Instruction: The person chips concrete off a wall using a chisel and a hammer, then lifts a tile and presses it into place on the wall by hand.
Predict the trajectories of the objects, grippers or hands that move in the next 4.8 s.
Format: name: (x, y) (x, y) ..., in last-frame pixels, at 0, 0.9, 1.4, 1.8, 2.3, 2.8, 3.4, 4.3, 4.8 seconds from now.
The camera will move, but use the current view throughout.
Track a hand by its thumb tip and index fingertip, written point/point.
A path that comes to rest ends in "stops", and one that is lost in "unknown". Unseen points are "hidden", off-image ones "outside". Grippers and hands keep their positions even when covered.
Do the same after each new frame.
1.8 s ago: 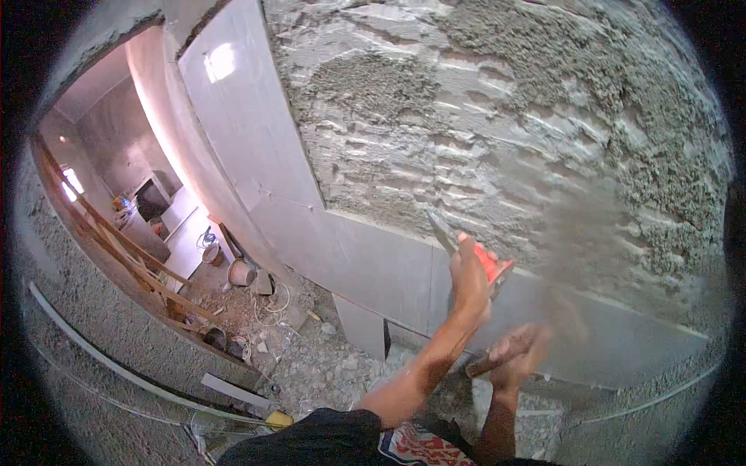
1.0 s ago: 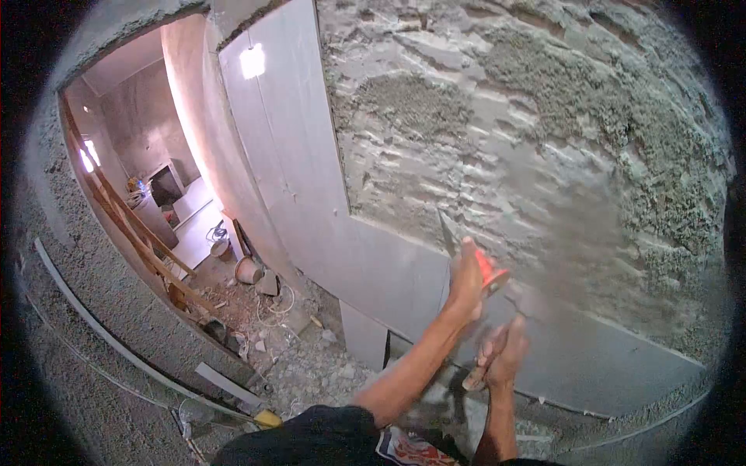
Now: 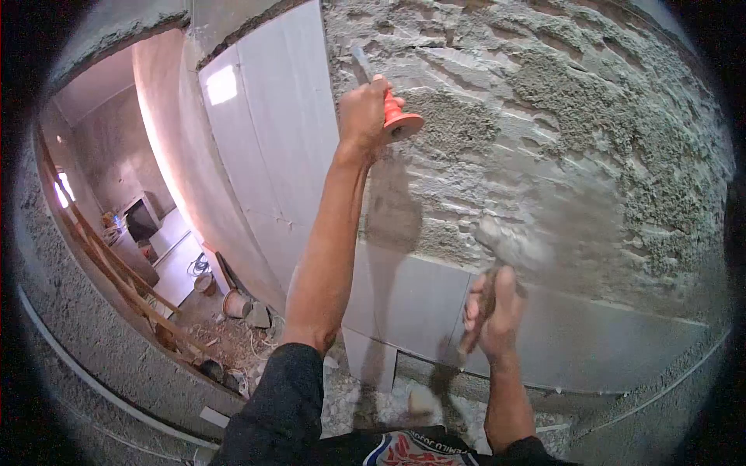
chisel with orange hand guard: (389, 105) (462, 68) (457, 53) (408, 45) (430, 39) (408, 36) (439, 48) outside outside
club hammer with wooden handle: (508, 248) (502, 135) (551, 142) (538, 141) (569, 169) (585, 195) (614, 248) (625, 218) (454, 7)
left hand: (383, 79)/(392, 88) (467, 49)/(469, 63) (462, 20)/(466, 40) (412, 22)/(411, 36) (428, 23)/(429, 42) (413, 26)/(417, 47) (436, 16)/(449, 39) outside outside
right hand: (508, 271)/(479, 290) (487, 155)/(470, 173) (535, 154)/(500, 174) (524, 157)/(499, 185) (562, 189)/(524, 210) (580, 225)/(541, 246) (602, 268)/(566, 279) (599, 245)/(564, 269) (375, 56)/(419, 51)

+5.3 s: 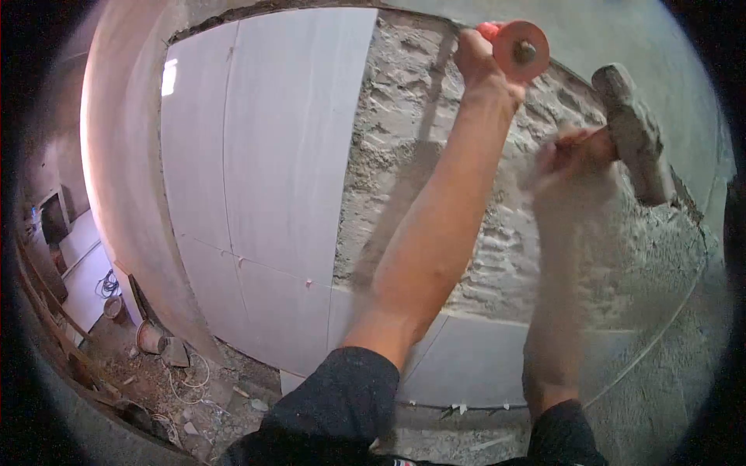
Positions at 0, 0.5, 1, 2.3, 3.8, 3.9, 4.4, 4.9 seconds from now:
chisel with orange hand guard: (507, 43) (478, 93) (521, 85) (470, 44) (425, 151) (437, 138) (456, 121) (453, 120)
club hammer with wooden handle: (631, 136) (597, 200) (643, 239) (570, 132) (513, 271) (517, 254) (519, 164) (521, 168)
left hand: (484, 27)/(491, 26) (463, 72)/(478, 74) (511, 63)/(528, 63) (454, 22)/(466, 24) (422, 120)/(432, 131) (429, 105)/(437, 121) (445, 102)/(468, 117) (439, 100)/(460, 113)
right hand: (577, 118)/(546, 137) (583, 222)/(570, 250) (636, 256)/(621, 250) (542, 134)/(528, 121) (501, 291)/(494, 311) (512, 272)/(496, 295) (528, 179)/(484, 195) (521, 177)/(480, 190)

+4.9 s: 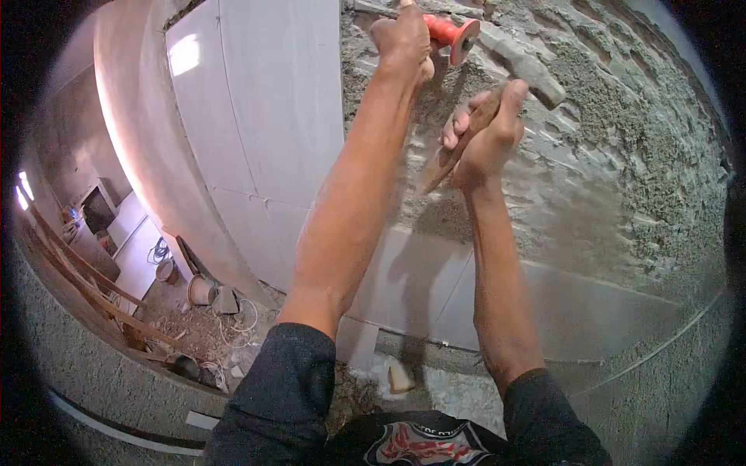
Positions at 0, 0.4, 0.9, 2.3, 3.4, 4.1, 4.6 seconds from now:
chisel with orange hand guard: (436, 29) (433, 57) (432, 43) (409, 53) (413, 34) (392, 113) (349, 81)
club hammer with wooden handle: (519, 70) (532, 96) (529, 99) (572, 148) (614, 288) (575, 329) (475, 269)
left hand: (415, 11)/(442, 21) (411, 24)/(428, 42) (407, 13)/(413, 30) (383, 26)/(404, 33) (396, 13)/(410, 16) (387, 79)/(403, 91) (344, 46)/(357, 57)
right hand: (518, 80)/(472, 100) (535, 111)/(491, 130) (515, 99)/(468, 120) (578, 166)/(538, 181) (614, 301)/(585, 303) (572, 343)/(546, 350) (455, 294)/(459, 283)

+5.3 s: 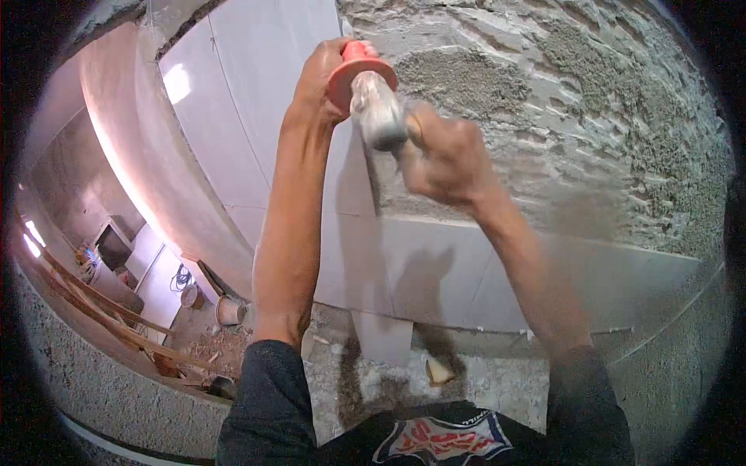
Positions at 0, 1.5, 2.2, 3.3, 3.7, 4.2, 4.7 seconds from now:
chisel with orange hand guard: (358, 62) (368, 92) (360, 92) (359, 95) (364, 106) (369, 116) (358, 114)
club hammer with wooden handle: (380, 112) (403, 147) (406, 206) (391, 174) (411, 225) (415, 211) (382, 189)
left hand: (362, 42)/(371, 53) (358, 63)/(375, 70) (349, 58)/(365, 67) (353, 66)/(368, 72) (356, 76)/(370, 84) (359, 87)/(375, 94) (351, 88)/(365, 94)
right hand: (402, 149)/(407, 132) (421, 176)/(430, 164) (416, 189)/(439, 175) (413, 195)/(434, 179) (426, 222)/(446, 209) (429, 228)/(449, 214) (410, 215)/(430, 199)

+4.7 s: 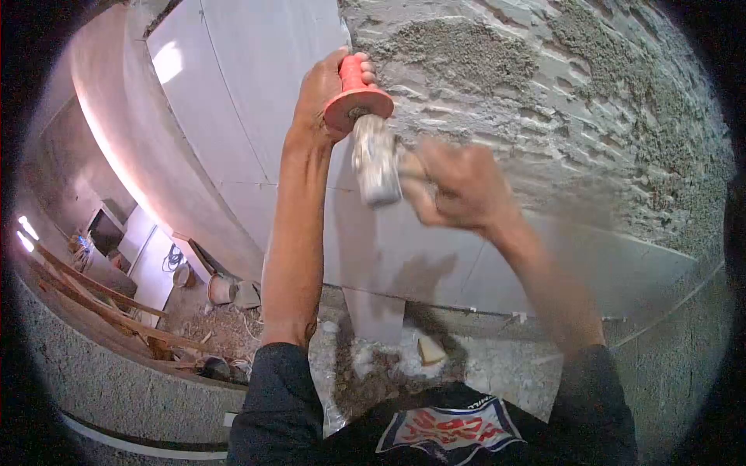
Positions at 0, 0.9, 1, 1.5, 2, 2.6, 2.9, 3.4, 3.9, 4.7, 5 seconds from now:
chisel with orange hand guard: (353, 82) (349, 105) (347, 106) (347, 101) (360, 104) (345, 99) (354, 113) (349, 103) (354, 126) (355, 142) (355, 137)
club hammer with wooden handle: (378, 161) (372, 228) (376, 271) (365, 228) (384, 205) (376, 244) (374, 211) (371, 179) (403, 284) (387, 245) (399, 321)
left hand: (346, 54)/(361, 61) (344, 70)/(358, 80) (344, 71)/(357, 81) (343, 70)/(354, 76) (351, 69)/(368, 83) (343, 63)/(357, 71) (350, 80)/(365, 91) (344, 73)/(360, 82) (348, 91)/(362, 102) (351, 103)/(366, 115) (350, 103)/(364, 113)
right hand: (408, 190)/(430, 174) (401, 243)/(429, 216) (397, 248)/(419, 219) (397, 212)/(413, 193) (415, 218)/(438, 198) (404, 233)/(432, 209) (395, 227)/(421, 203) (401, 210)/(425, 192) (408, 238)/(430, 216) (405, 244)/(431, 224) (399, 261)/(427, 242)

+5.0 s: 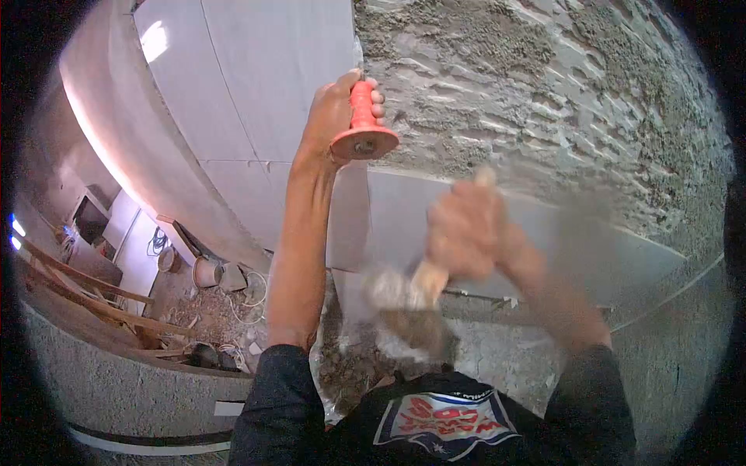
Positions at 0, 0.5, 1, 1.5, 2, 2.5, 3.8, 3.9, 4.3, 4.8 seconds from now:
chisel with orange hand guard: (361, 110) (367, 131) (372, 123) (394, 135) (467, 117) (480, 98) (475, 83) (473, 82) (485, 78) (466, 71)
club hammer with wooden handle: (411, 312) (393, 224) (392, 200) (433, 268) (575, 190) (538, 141) (526, 148) (530, 163) (543, 128) (573, 135)
left hand: (358, 72)/(373, 83) (363, 90)/(376, 106) (364, 87)/(379, 98) (389, 93)/(403, 108) (447, 84)/(464, 91) (467, 66)/(474, 77) (468, 56)/(478, 65) (468, 49)/(477, 61) (472, 57)/(482, 59) (450, 41)/(443, 50)
right hand: (412, 247)/(443, 226) (417, 236)/(446, 215) (431, 213)/(444, 200) (449, 264)/(469, 233) (572, 208)/(540, 208) (521, 163)/(503, 183) (512, 166)/(496, 177) (501, 175)/(489, 172) (525, 147)/(505, 166) (556, 143)/(534, 157)

